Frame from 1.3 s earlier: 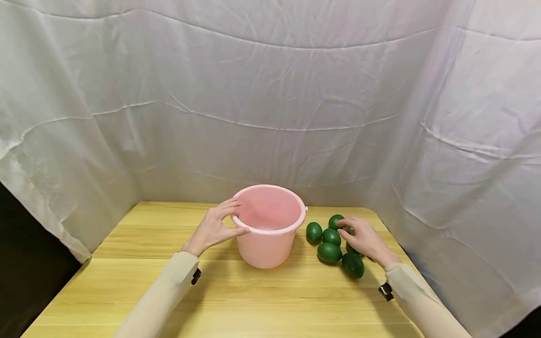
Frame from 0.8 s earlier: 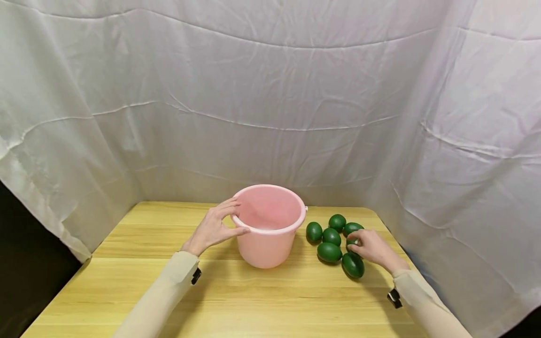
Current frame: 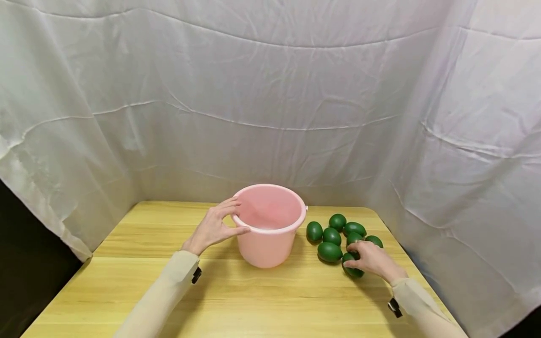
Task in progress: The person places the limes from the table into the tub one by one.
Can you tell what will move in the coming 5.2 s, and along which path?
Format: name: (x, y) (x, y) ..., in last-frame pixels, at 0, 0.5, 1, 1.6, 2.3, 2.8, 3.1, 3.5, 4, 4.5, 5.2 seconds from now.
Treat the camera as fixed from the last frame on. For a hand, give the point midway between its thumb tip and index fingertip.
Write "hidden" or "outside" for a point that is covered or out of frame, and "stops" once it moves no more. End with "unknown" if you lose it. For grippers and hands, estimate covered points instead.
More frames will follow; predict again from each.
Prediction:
green lime: (353, 265) (353, 264) (353, 263) (352, 252) (339, 232) (328, 224) (323, 221) (321, 218) (315, 215) (305, 210) (287, 207)
right hand: (346, 257) (347, 259) (348, 261) (348, 251) (330, 228) (320, 219) (315, 216) (312, 214) (307, 213) (297, 207) (280, 206)

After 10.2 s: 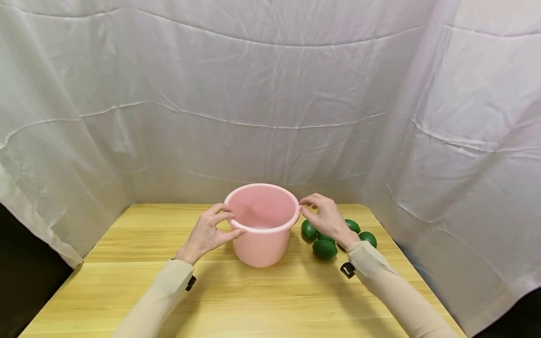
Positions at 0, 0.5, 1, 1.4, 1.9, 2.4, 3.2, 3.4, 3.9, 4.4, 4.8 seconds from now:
green lime: (325, 250) (325, 250) (325, 250) (325, 250) (325, 250) (322, 251) (319, 253) (319, 253) (320, 251) (321, 239) (324, 228)
right hand: (301, 206) (309, 211) (315, 224) (318, 239) (318, 245) (318, 248) (314, 253) (314, 254) (314, 253) (316, 239) (318, 227)

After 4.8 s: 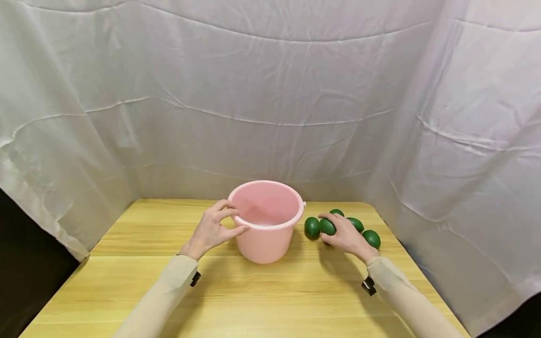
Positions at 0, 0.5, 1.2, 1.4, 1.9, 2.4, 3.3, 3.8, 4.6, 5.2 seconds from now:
green lime: (328, 226) (328, 218) (323, 212) (321, 207) (314, 204) (302, 202) (288, 200) (285, 198) stops
right hand: (321, 225) (322, 216) (317, 208) (314, 204) (306, 201) (293, 199) (281, 198) stops

